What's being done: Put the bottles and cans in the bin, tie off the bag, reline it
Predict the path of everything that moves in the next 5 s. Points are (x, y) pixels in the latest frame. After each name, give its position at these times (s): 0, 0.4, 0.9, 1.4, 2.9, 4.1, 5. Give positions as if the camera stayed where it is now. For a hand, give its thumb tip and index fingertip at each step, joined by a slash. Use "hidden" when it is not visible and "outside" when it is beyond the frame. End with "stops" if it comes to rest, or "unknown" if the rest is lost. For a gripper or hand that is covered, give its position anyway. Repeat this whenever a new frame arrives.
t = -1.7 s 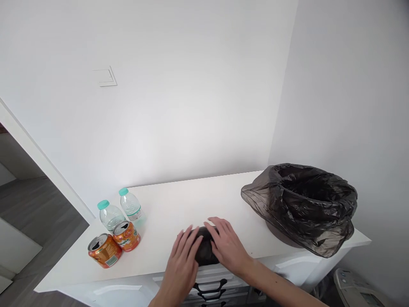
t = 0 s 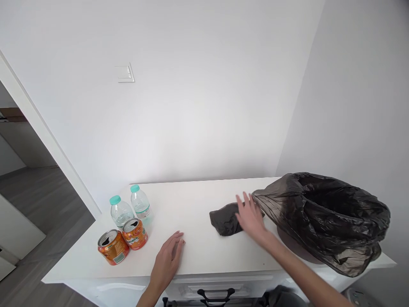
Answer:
spare black trash bag: (228, 219) (243, 204) (277, 198) stops
black bin liner bag: (329, 218) (329, 218) (329, 218) (324, 218) (226, 204) stops
dark purple waste bin: (316, 238) (316, 238) (316, 238) (315, 236) (227, 218) stops
clear bottle with teal cap: (141, 204) (141, 204) (141, 204) (141, 204) (141, 204) (214, 190) (213, 195)
left hand: (183, 243)/(186, 245) (184, 243)/(186, 244) (185, 244)/(186, 244) (185, 246)/(185, 245) (147, 192)/(149, 187) (227, 194)/(222, 192) (152, 189)/(147, 177)
right hand: (234, 214)/(235, 199) (233, 213)/(237, 205) (245, 229)/(245, 212) (377, 201)/(356, 191) (272, 230)/(267, 233) stops

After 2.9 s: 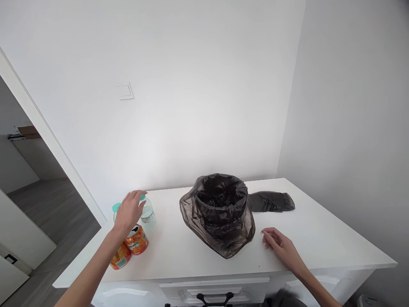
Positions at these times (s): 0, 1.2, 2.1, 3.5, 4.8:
clear bottle with teal cap: (147, 212) (208, 195) stops
orange soda can: (137, 240) (137, 240) (137, 240) (137, 240) (230, 190)
left hand: (146, 200)/(148, 194) (216, 198)/(212, 197) (149, 197)/(145, 186) (191, 189)/(194, 178) (230, 196)/(230, 180)

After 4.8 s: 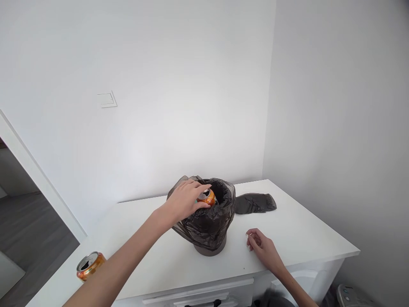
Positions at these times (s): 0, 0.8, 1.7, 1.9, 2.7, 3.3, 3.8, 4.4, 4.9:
black bin liner bag: (206, 215) (206, 215) (206, 215) (202, 215) (204, 217) (203, 200) (197, 226) (199, 208) (195, 199)
orange soda can: (91, 267) (95, 275) (201, 211) (201, 211) (201, 211) (201, 211) (201, 211) hidden hidden
left hand: (211, 203)/(212, 187) (95, 272)/(94, 259) (182, 190)/(176, 183) unknown
right hand: (248, 237)/(247, 237) (247, 239)/(247, 239) (247, 228)/(244, 230) (240, 204)/(234, 208) (225, 191)/(231, 184) (233, 176)/(239, 162) (268, 205)/(263, 199) (227, 202)/(225, 197) (226, 169)/(222, 169)

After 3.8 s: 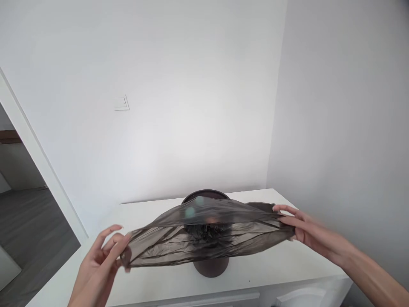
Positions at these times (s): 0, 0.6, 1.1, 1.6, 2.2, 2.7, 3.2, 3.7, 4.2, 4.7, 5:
black bin liner bag: (208, 230) (209, 212) (206, 202) (208, 214) (207, 215) (213, 209) (212, 213) (207, 217) (201, 217) (206, 216) (208, 215)
left hand: (129, 237)/(123, 228) (179, 207)/(184, 201) (164, 187)/(170, 181) (197, 196)/(205, 207) (212, 232)/(205, 189) (195, 197)/(198, 210) (188, 196)/(184, 208) (195, 223)/(190, 193) (172, 198)/(181, 209) (203, 234)/(199, 203) (218, 227)/(197, 192)
right hand: (280, 214)/(274, 207) (237, 208)/(234, 202) (238, 174)/(233, 174) (210, 203)/(211, 198) (205, 211)/(200, 222) (249, 177)/(239, 183) (253, 177)/(249, 193) (217, 195)/(210, 195) (200, 207)/(204, 196) (191, 203)/(187, 222) (201, 191)/(201, 215)

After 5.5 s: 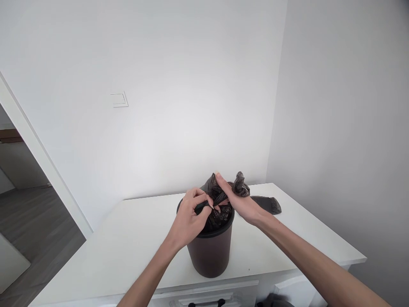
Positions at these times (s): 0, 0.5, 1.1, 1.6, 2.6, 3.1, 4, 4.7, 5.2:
black bin liner bag: (216, 207) (214, 210) (207, 212) (201, 212) (202, 216) (202, 211) (312, 201) (290, 222) (281, 222)
left hand: (208, 206)/(215, 212) (204, 201)/(210, 213) (209, 180)/(217, 184) (199, 182)/(203, 183) (196, 185)/(197, 190) (187, 183)/(197, 184) (177, 239)/(179, 250) stops
right hand: (213, 179)/(214, 203) (226, 200)/(215, 194) (217, 190)/(206, 194) (206, 208)/(200, 200) (230, 238)/(245, 235) (197, 203)/(205, 208) (322, 167)/(308, 164) (261, 228)/(257, 231) (249, 245)/(241, 243)

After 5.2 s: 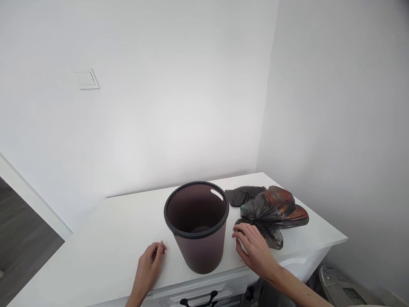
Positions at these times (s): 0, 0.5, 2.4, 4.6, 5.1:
spare black trash bag: (244, 195) (244, 195) (244, 195) (194, 283) (170, 282)
left hand: (164, 243)/(166, 253) (162, 242)/(165, 251) (161, 242)/(164, 251) (139, 291)/(152, 257) (155, 291)/(150, 276)
right hand: (241, 240)/(232, 238) (229, 231)/(226, 236) (226, 221)/(223, 214) (236, 259)/(227, 252) (225, 253)/(218, 254)

